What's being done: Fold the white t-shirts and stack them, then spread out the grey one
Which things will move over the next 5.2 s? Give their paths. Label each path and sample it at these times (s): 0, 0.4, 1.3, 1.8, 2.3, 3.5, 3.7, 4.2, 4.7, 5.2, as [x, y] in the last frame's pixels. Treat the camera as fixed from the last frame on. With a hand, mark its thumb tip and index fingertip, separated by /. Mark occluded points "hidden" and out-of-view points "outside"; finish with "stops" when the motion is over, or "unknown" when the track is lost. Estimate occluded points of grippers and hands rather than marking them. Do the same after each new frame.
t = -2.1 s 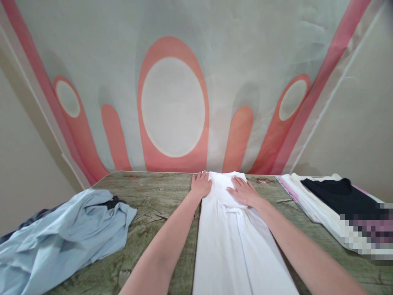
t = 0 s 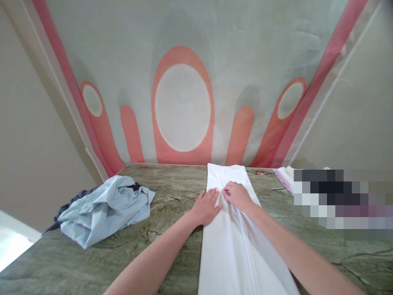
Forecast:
left hand: [222, 206]/[220, 193] [222, 206]/[221, 193] [221, 206]/[223, 196] [222, 206]/[222, 194] [221, 206]/[218, 192] [233, 190]/[236, 190] [232, 188]/[232, 187] [238, 188]/[236, 189] [235, 187]/[234, 188] [234, 186]/[239, 186]
right hand: [226, 192]/[225, 193] [228, 193]/[227, 193] [229, 193]/[224, 191] [232, 196]/[224, 190] [232, 197]/[229, 184] [241, 205]/[240, 193] unknown

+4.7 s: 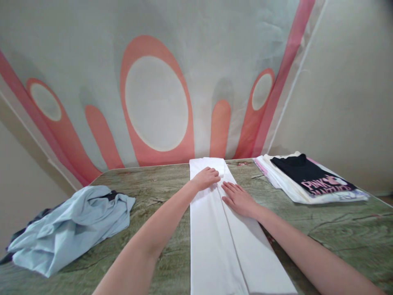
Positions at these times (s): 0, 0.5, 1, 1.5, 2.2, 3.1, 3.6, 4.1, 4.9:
white t-shirt with cartoon print: [220, 209] [220, 210] [219, 210] [221, 209] [222, 211] [220, 213] [218, 216] [222, 242] [219, 200]
left hand: [217, 182]/[217, 183] [216, 181]/[221, 181] [216, 188]/[221, 185] [217, 202]/[223, 193] [220, 232]/[222, 210] [197, 260]/[214, 256] [197, 273]/[219, 262] unknown
right hand: [224, 198]/[222, 186] [224, 199]/[221, 186] [224, 201]/[218, 194] [226, 206]/[222, 191] [232, 213]/[227, 196] [270, 248]/[252, 243] [265, 249]/[250, 250] [274, 270]/[267, 271] [233, 186]/[232, 185]

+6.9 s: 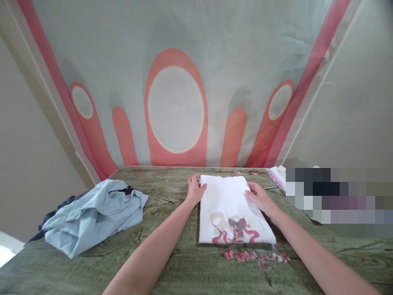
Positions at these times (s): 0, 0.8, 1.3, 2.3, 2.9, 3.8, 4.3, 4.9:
white t-shirt with cartoon print: [231, 208] [230, 208] [231, 207] [218, 188] [218, 187] [215, 185] stops
left hand: [205, 186]/[198, 175] [214, 192]/[217, 185] [246, 223]/[249, 209] [229, 211]/[231, 199] [237, 231]/[238, 208] [223, 214]/[222, 202] [220, 212]/[223, 203] [223, 213]/[225, 200]
right hand: [246, 192]/[246, 184] [247, 191]/[244, 184] [250, 194]/[245, 187] [251, 194]/[241, 187] [247, 201]/[234, 195] [243, 202]/[232, 197] [248, 184]/[249, 180] [245, 181]/[243, 176]

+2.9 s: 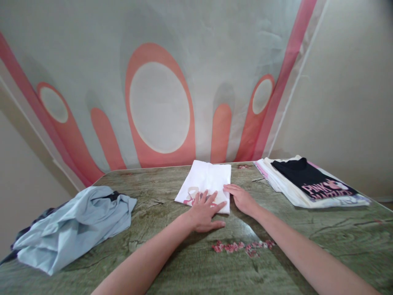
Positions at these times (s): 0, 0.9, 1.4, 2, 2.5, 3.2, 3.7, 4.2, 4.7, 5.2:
white t-shirt with cartoon print: [206, 184] [203, 182] [203, 182] [203, 182] [203, 182] [202, 182] [202, 186] [218, 197] stops
left hand: [225, 226]/[226, 203] [212, 210]/[210, 198] [209, 209]/[212, 199] [212, 209]/[214, 196] [210, 209]/[217, 199] [218, 214]/[216, 199] [199, 198]/[197, 188] [212, 211]/[213, 205] [213, 212]/[211, 197] [217, 214]/[209, 198]
right hand: [235, 195]/[222, 190] [230, 196]/[220, 193] [235, 179]/[237, 174] [233, 176]/[232, 171] [235, 179]/[232, 175] [219, 187]/[217, 178] [221, 185]/[219, 177] [232, 179]/[230, 177] [222, 184]/[223, 178] [218, 194]/[218, 187]

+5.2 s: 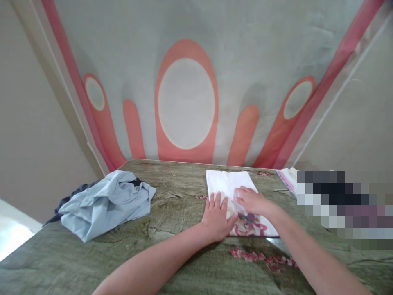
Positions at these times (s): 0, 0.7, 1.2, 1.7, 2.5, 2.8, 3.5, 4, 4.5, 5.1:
white t-shirt with cartoon print: [237, 202] [238, 199] [240, 200] [243, 196] [243, 195] [242, 195] [241, 194] [240, 193] [240, 191] [246, 197]
left hand: [237, 216]/[228, 199] [211, 191]/[212, 183] [210, 190]/[211, 182] [207, 187]/[208, 187] [220, 198]/[222, 188] [221, 199]/[219, 187] [234, 189]/[231, 180] [215, 182]/[212, 178] [209, 186]/[203, 178] [216, 187]/[208, 174]
right hand: [237, 196]/[236, 189] [235, 200]/[230, 187] [227, 205]/[223, 191] [238, 220]/[227, 204] [236, 234]/[227, 206] [240, 220]/[232, 200] [244, 204]/[243, 191] [244, 204]/[242, 191] [234, 216]/[231, 199] [230, 215]/[228, 197]

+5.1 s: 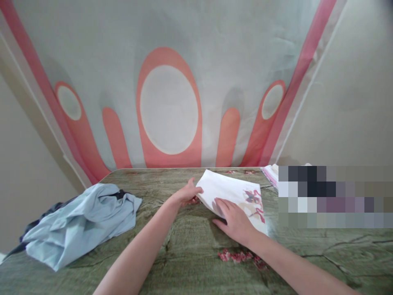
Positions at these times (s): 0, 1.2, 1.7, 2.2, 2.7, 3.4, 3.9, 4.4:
white t-shirt with cartoon print: [232, 199] [249, 194] [224, 223] [226, 224] [227, 224] [225, 226] [225, 224] [225, 219]
left hand: [203, 192]/[195, 179] [200, 174]/[202, 170] [200, 183]/[199, 183] [198, 191]/[196, 186] [232, 221]/[229, 202] [202, 192]/[197, 185] [203, 190]/[201, 187] [202, 185]/[199, 186]
right hand: [217, 219]/[215, 201] [267, 177]/[259, 171] [238, 192]/[235, 189] [240, 193]/[242, 188] [228, 198]/[224, 188] [235, 191]/[238, 185] [237, 187]/[237, 186] [238, 184]/[237, 183]

